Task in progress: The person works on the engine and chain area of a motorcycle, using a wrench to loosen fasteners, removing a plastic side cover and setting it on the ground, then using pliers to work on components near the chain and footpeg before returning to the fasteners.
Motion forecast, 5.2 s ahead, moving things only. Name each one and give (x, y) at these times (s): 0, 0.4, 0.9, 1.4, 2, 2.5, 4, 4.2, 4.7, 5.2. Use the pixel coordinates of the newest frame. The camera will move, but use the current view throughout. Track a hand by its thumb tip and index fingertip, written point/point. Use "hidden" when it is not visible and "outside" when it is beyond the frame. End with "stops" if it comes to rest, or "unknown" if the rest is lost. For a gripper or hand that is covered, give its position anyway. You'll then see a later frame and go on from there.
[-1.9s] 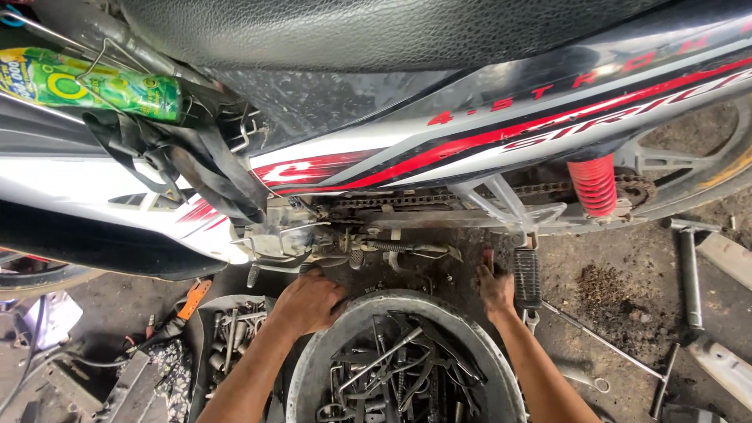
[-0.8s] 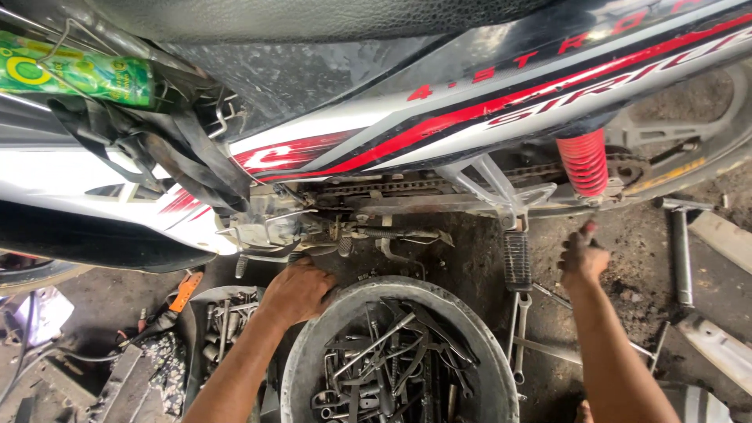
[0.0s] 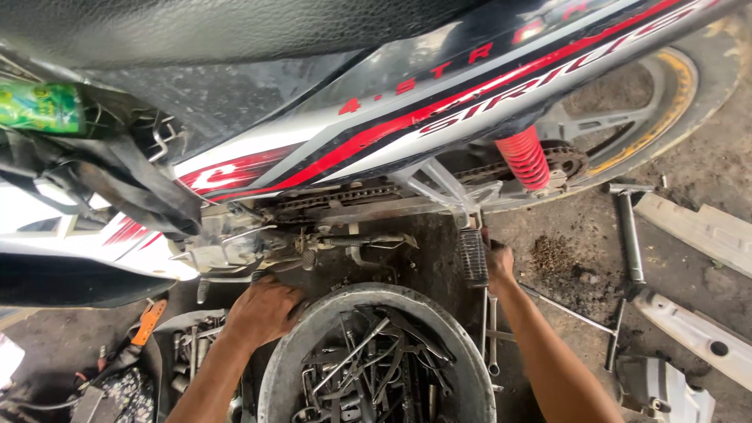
red-handled pliers: (488, 243) (487, 242) (486, 246) (444, 259) (443, 254) stops
motorcycle drive chain: (367, 194) (363, 193) (367, 191) (358, 189) stops
motorcycle rear wheel: (587, 141) (597, 141) (600, 131) stops
left hand: (303, 311)/(297, 298) (335, 311)/(334, 304) (406, 231)/(413, 210) (402, 231)/(411, 216) (418, 236)/(417, 220) (415, 238)/(417, 219) (426, 230)/(419, 213) (419, 236)/(420, 214) (418, 232)/(418, 212) (428, 224)/(420, 204)
right hand: (483, 244)/(479, 244) (480, 243)/(484, 248) (482, 239)/(473, 251) (448, 266)/(438, 266) (449, 261)/(442, 240) (451, 252)/(439, 239) (447, 256)/(440, 242) (450, 254)/(442, 245) (456, 241)/(436, 245) (449, 246)/(433, 250)

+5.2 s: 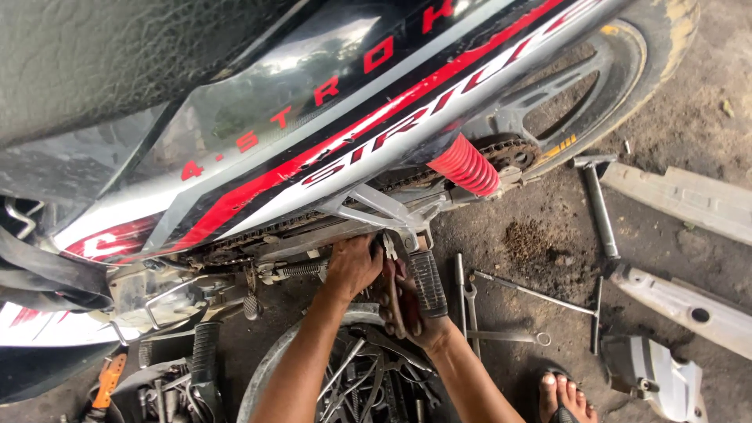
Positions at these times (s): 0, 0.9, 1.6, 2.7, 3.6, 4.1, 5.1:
red-handled pliers: (395, 280) (390, 271) (391, 254) (387, 247) (384, 251) (379, 254) (380, 257)
left hand: (381, 246)/(372, 224) (392, 253)/(375, 217) (369, 256)/(382, 227) (361, 250)/(359, 234) (360, 247)/(355, 235) (370, 244)/(365, 238) (373, 242)/(366, 235)
right hand: (402, 273)/(386, 279) (391, 274)/(393, 249) (391, 262)/(394, 251) (374, 260)/(374, 245) (390, 255)/(387, 237) (393, 258)/(390, 247) (382, 261)/(379, 245)

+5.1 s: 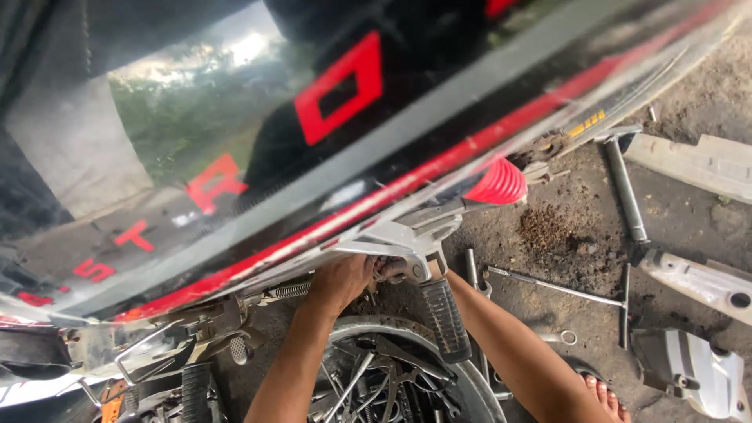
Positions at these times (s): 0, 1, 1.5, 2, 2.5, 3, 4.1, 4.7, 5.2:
red-handled pliers: (382, 270) (385, 265) (383, 263) (382, 262) (381, 264) (382, 260) (381, 262) (384, 267) (382, 255)
right hand: (385, 275)/(380, 257) (382, 281)/(381, 250) (379, 279)/(383, 245) (379, 277)/(379, 245) (379, 279)/(380, 248) (382, 274)/(380, 241) (387, 275)/(384, 241) (388, 274)/(385, 255) (380, 270)/(379, 242)

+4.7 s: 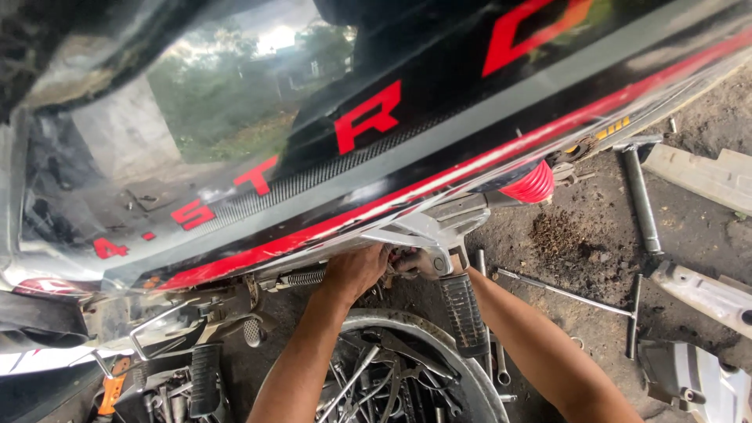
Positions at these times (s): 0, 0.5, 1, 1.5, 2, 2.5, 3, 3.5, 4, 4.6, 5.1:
red-handled pliers: (395, 262) (394, 250) (394, 251) (394, 250) (394, 247) (398, 251) (398, 251) (394, 260) (407, 286) (490, 313) (431, 280)
motorcycle drive chain: hidden (246, 268) (237, 272) hidden hidden hidden hidden hidden (297, 241) (303, 223) (305, 228)
left hand: (387, 251)/(383, 237) (382, 245)/(382, 231) (381, 244)/(382, 228) (382, 244)/(381, 232) (383, 246)/(378, 237) (376, 242)/(378, 226) (375, 242)/(380, 220) (383, 245)/(379, 225) (387, 251)/(375, 226) (396, 246)/(379, 225) (390, 250)/(369, 242)
right hand: (398, 269)/(396, 251) (392, 265)/(392, 237) (393, 259)/(388, 234) (392, 256)/(390, 225) (394, 261)/(396, 223) (397, 267)/(394, 237) (396, 267)/(390, 240) (396, 273)/(390, 246) (393, 293)/(405, 272) (494, 337)/(499, 316) (435, 302)/(440, 296)

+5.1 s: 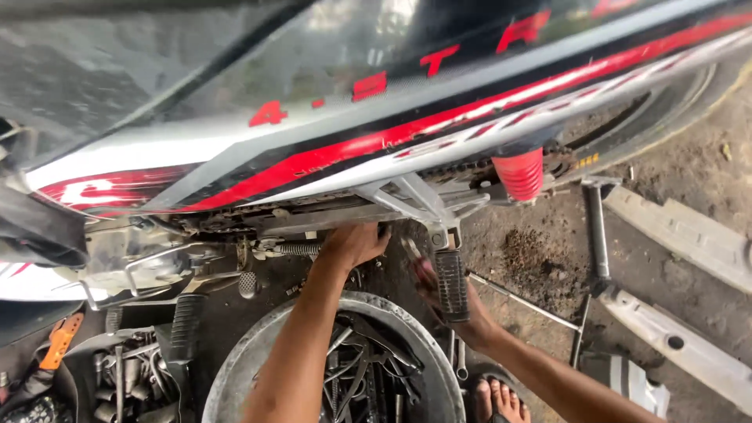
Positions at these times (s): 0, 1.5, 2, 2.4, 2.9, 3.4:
red-handled pliers: (422, 269) (414, 259) (411, 257) (413, 253) (405, 247) (413, 279)
right hand: (423, 288)/(426, 286) (405, 281)/(414, 272) (402, 272)/(410, 275) (413, 271)/(411, 249) (419, 272)/(405, 244) (419, 295)/(405, 288)

